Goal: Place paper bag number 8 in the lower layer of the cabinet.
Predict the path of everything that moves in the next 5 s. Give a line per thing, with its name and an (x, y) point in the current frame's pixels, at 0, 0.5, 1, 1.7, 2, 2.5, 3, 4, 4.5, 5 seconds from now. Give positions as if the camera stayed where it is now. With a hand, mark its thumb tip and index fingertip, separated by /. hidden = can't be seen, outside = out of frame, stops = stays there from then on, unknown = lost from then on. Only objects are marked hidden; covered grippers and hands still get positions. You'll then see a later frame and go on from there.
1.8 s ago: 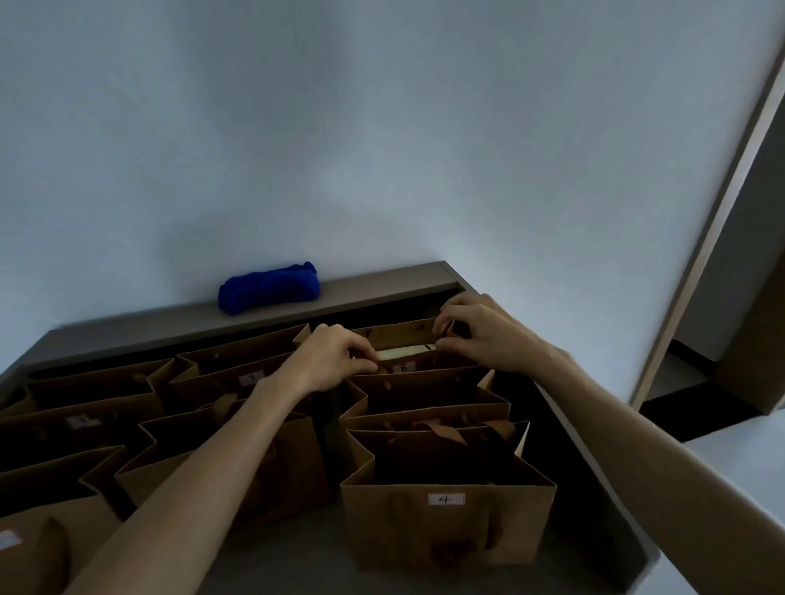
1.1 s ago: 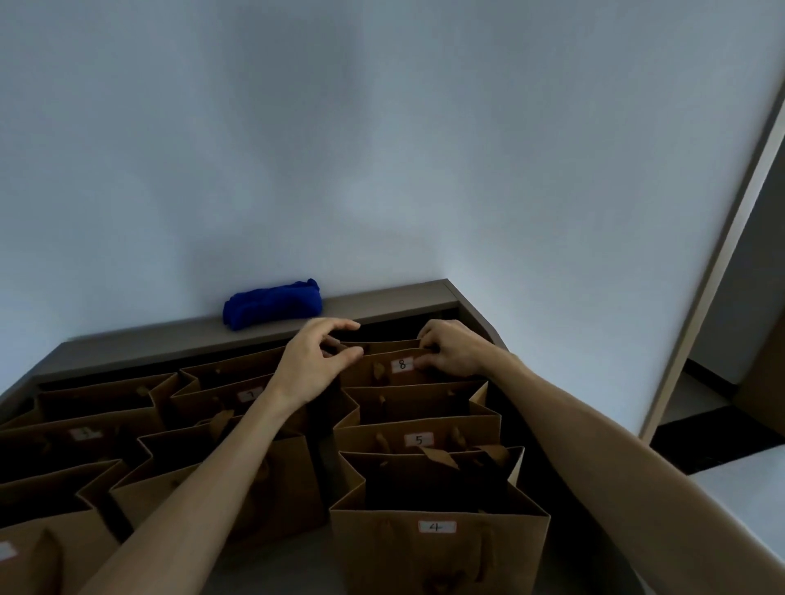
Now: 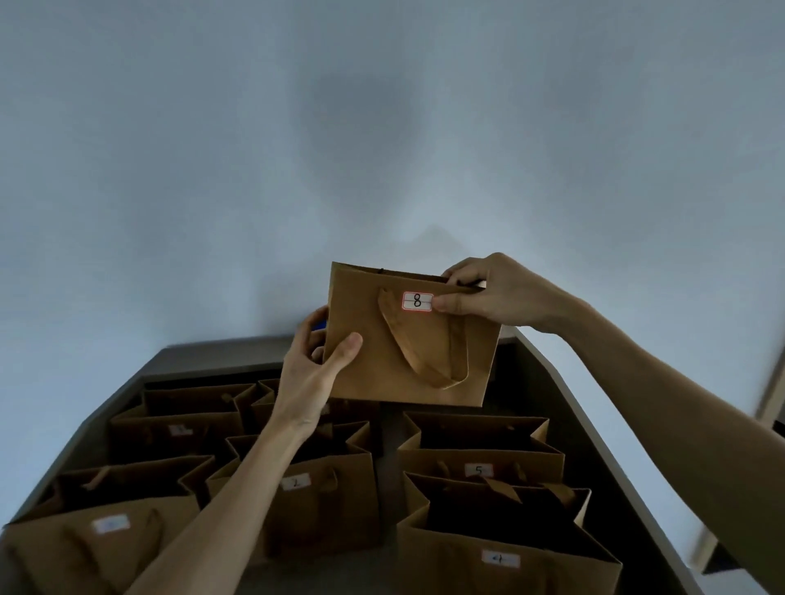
brown paper bag number 8: (411, 337) (258, 364) (174, 491) outside outside outside outside outside outside outside
left hand: (366, 343)/(338, 309) (159, 394)/(188, 354) outside/(100, 428) outside outside outside outside outside outside outside
right hand: (431, 298)/(435, 305) (309, 401)/(335, 307) (187, 585)/(263, 450) outside outside outside outside outside outside outside

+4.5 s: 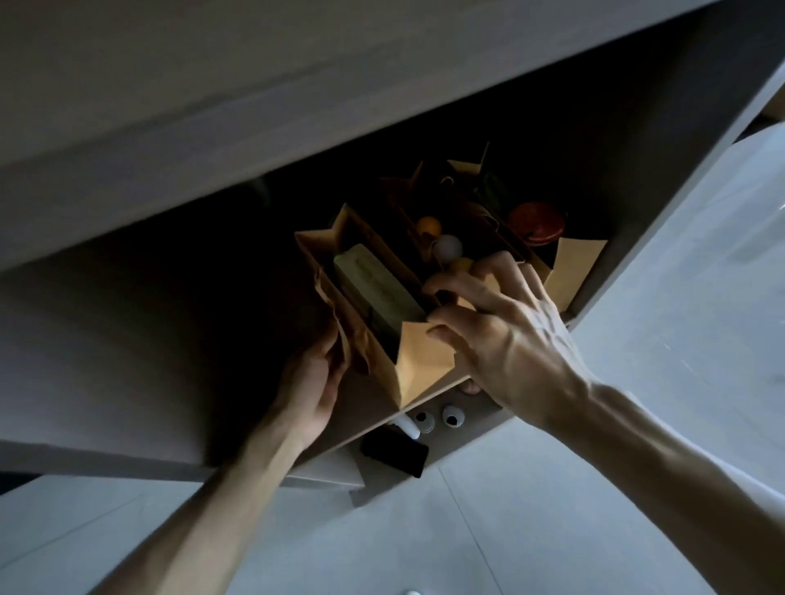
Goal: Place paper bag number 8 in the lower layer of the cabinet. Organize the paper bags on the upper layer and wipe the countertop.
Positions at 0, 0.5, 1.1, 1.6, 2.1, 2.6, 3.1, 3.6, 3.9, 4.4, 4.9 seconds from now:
brown paper bag number 8: (380, 313) (376, 301) (418, 340) (418, 340) (418, 340) hidden hidden hidden hidden hidden hidden
left hand: (337, 323)/(346, 316) (338, 335)/(340, 318) (518, 361)/(538, 391) unknown
right hand: (439, 337)/(437, 317) (447, 331)/(437, 299) unknown

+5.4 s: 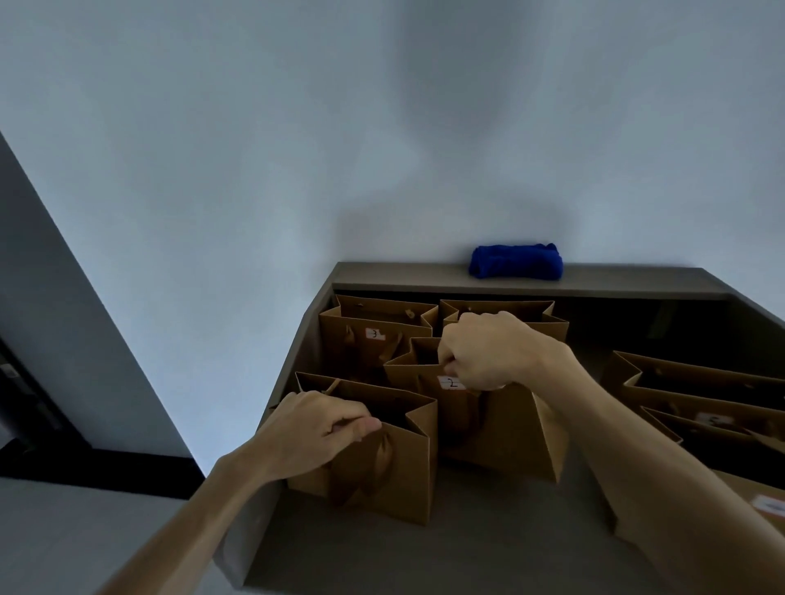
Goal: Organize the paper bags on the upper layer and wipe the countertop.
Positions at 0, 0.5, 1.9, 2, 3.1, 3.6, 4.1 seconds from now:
brown paper bag number 1: (364, 451) (362, 456) (350, 443) stops
brown paper bag number 2: (478, 411) (371, 376) (365, 362) stops
brown paper bag number 5: (697, 396) (697, 396) (706, 403) (706, 399) (518, 388) (526, 360) (526, 360)
brown paper bag number 4: (718, 485) (718, 485) (718, 485) (718, 485) (718, 485) (747, 521) (668, 466)
left hand: (374, 414)/(376, 427) (375, 411)/(374, 422) (651, 374)/(654, 371) (647, 365)/(648, 363) (498, 355)/(509, 347) (698, 485)/(708, 455) (630, 397)/(635, 395)
right hand: (446, 362)/(446, 367) (374, 360)/(363, 360) (776, 389)/(755, 386) (773, 380)/(749, 375) (587, 370)/(572, 362) (760, 411)/(742, 410) outside/(762, 409)

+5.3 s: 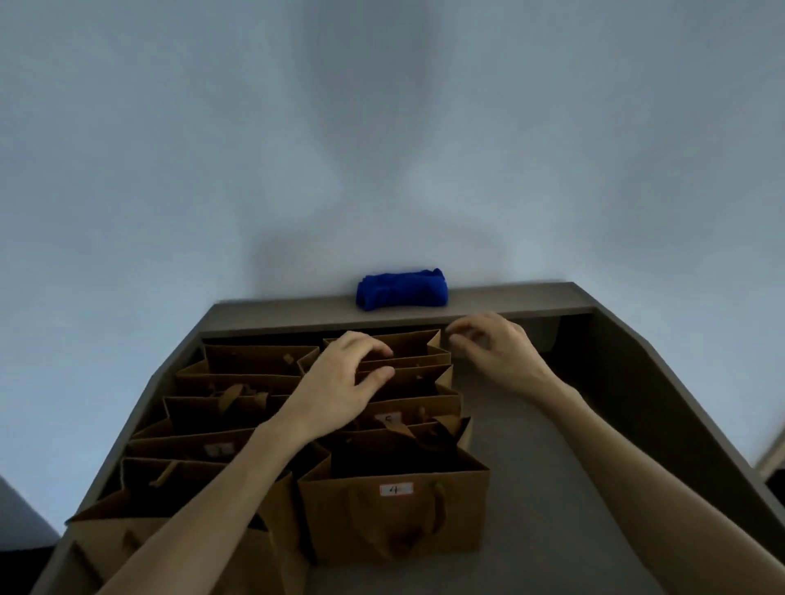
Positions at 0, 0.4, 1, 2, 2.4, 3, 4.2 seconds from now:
blue cloth: (402, 290) (392, 290) (450, 309) (577, 546) (504, 414) (549, 520) (554, 452)
left hand: (391, 368)/(395, 350) (408, 380)/(402, 360) (432, 376)/(424, 349) (463, 368)/(452, 347) stops
right hand: (455, 338)/(446, 331) (405, 290)/(396, 266) (474, 304)/(475, 284) (528, 544)/(526, 510) (467, 408)/(474, 386) (519, 534)/(503, 499) (526, 448)/(525, 422)

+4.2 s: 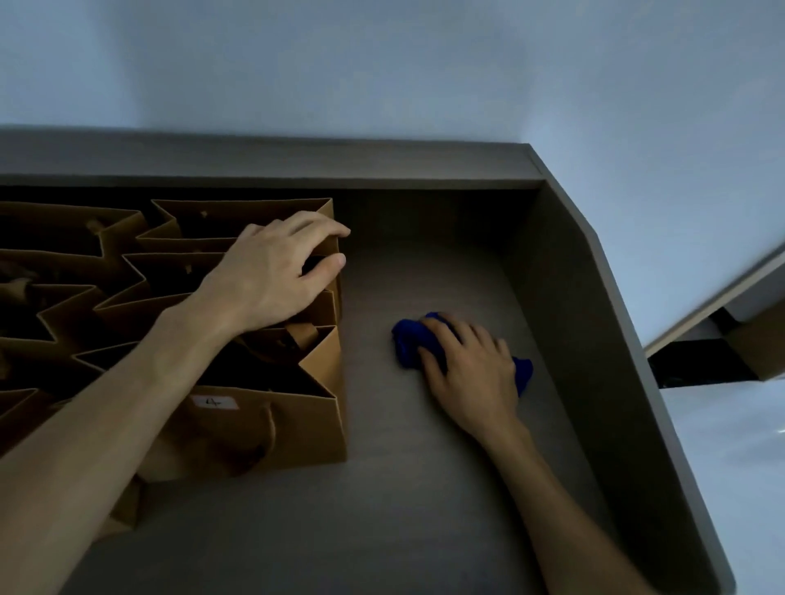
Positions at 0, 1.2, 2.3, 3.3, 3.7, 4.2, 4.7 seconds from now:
brown paper bag number 5: (196, 294) (196, 294) (196, 294) (196, 294) (196, 294) (196, 294) (217, 306)
blue cloth: (456, 353) (488, 346) (248, 528) (274, 541) (506, 500) (305, 524) (325, 508)
left hand: (342, 253)/(348, 225) (343, 252)/(349, 227) (343, 255)/(354, 235) (342, 257)/(353, 236) (343, 257)/(354, 238) (335, 241)/(341, 212) (241, 274)/(267, 250)
right hand: (425, 349)/(431, 319) (472, 355)/(480, 327) (200, 592)/(185, 538) outside/(213, 565) (481, 547)/(461, 498) outside/(219, 540) (295, 420)/(291, 384)

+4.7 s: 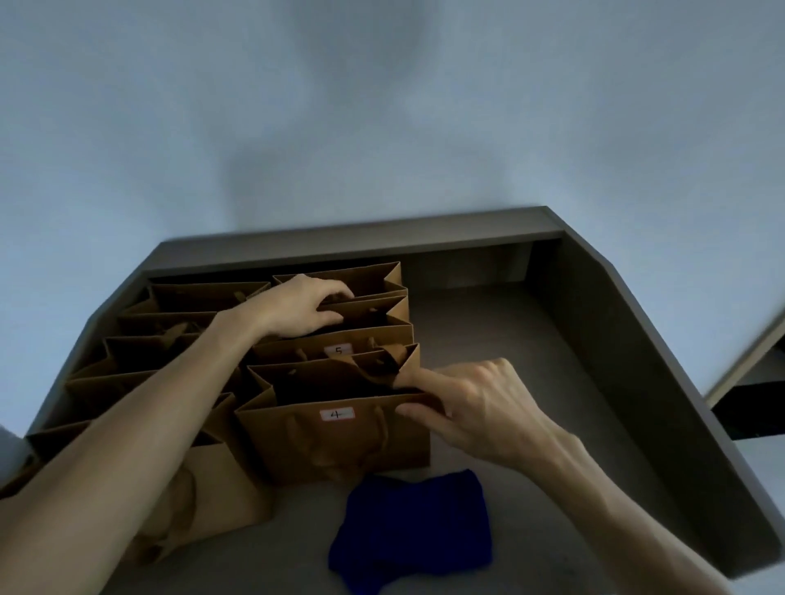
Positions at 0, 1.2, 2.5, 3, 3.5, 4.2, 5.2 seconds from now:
brown paper bag number 5: (337, 334) (525, 293) (501, 305) stops
brown paper bag number 4: (340, 423) (527, 379) (518, 377) stops
brown paper bag number 7: (343, 282) (508, 257) (496, 264) stops
blue cloth: (411, 528) (411, 528) (363, 413) (372, 422) (353, 353) (358, 363) (390, 396)
left hand: (343, 317)/(358, 299) (516, 280)/(525, 271) (275, 303)/(278, 300) (276, 301)/(281, 303) (275, 299)/(269, 285) (278, 295)/(274, 281) (279, 298)/(275, 286)
right hand: (402, 401)/(394, 381) (603, 348)/(601, 339) (325, 426)/(310, 395) (322, 443)/(323, 408) (312, 357)/(313, 330) (323, 365)/(317, 332) (357, 406)/(357, 370)

